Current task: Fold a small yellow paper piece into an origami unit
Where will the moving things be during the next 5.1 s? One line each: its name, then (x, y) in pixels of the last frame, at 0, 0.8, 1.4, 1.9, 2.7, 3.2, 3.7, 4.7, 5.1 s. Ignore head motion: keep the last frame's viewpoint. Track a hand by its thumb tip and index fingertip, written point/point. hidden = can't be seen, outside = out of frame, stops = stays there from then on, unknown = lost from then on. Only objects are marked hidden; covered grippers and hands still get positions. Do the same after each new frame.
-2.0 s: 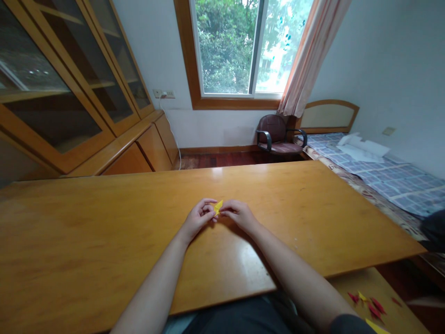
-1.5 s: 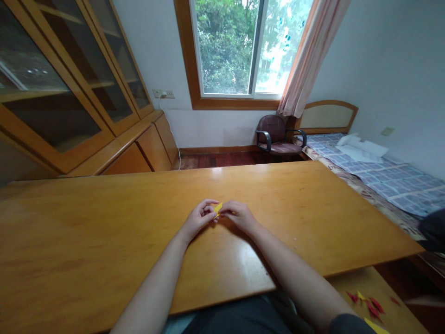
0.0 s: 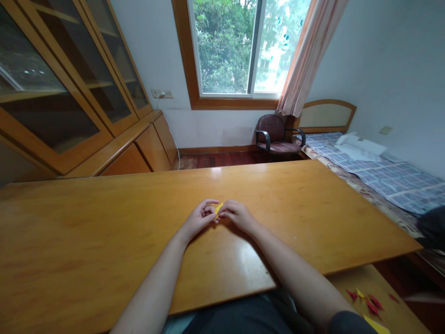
left hand: (218, 215)/(218, 205) (219, 216)/(218, 207) (219, 213)/(217, 206) (220, 211)/(218, 206) (220, 211)/(218, 216) stops
right hand: (220, 214)/(219, 216) (221, 212)/(220, 214) (222, 209)/(221, 210) (222, 207)/(221, 208) stops

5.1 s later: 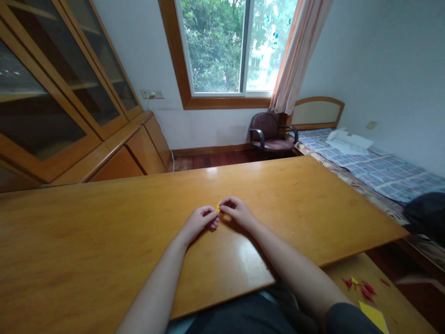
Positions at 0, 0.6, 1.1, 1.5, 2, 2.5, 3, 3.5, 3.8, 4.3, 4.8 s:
right hand: (221, 208)/(221, 207) (220, 208)/(221, 199) stops

